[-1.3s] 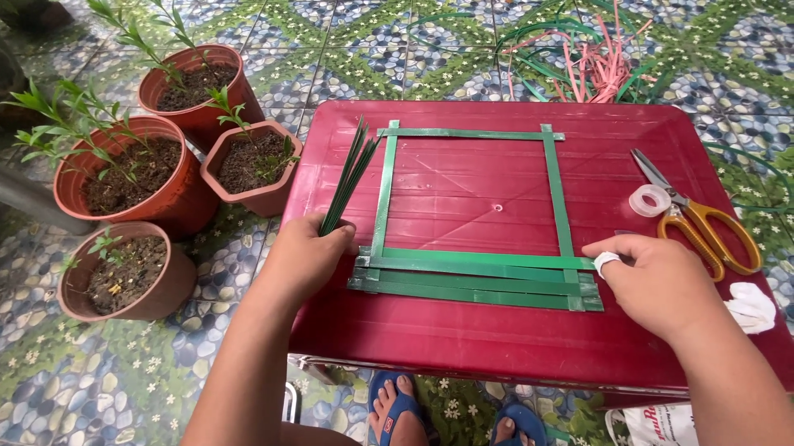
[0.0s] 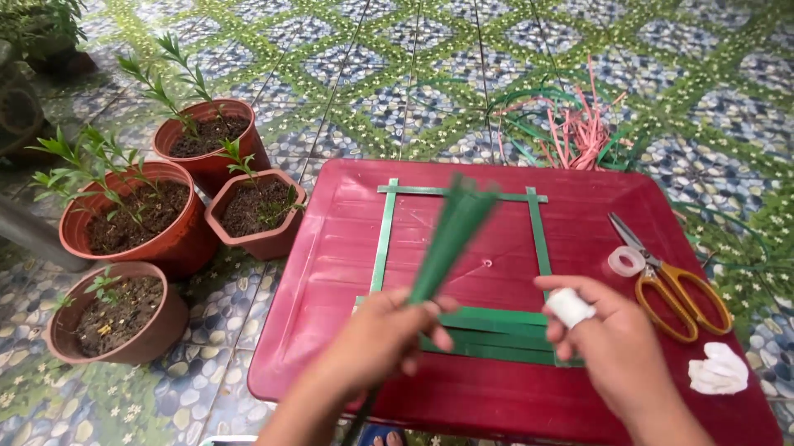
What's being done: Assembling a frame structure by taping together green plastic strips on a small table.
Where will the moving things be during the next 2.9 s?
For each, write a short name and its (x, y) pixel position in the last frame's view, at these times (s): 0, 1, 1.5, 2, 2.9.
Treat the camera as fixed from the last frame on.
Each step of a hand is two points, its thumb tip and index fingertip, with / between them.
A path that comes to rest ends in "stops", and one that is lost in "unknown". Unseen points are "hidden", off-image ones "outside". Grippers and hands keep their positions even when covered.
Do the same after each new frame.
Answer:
bundle of green plastic strips: (428, 282) (364, 271) (288, 254) (287, 255) (348, 245)
single green plastic strip: hidden (521, 271) (447, 270) (423, 283) (462, 297)
left hand: (433, 310)/(453, 311) (394, 271)/(398, 293) (327, 251)/(327, 262) (322, 256)/(321, 266) (346, 280)/(350, 278)
right hand: (565, 322)/(535, 287) (601, 277)/(603, 262) (607, 282)/(592, 265) (624, 280)/(613, 264) (586, 308)/(573, 288)

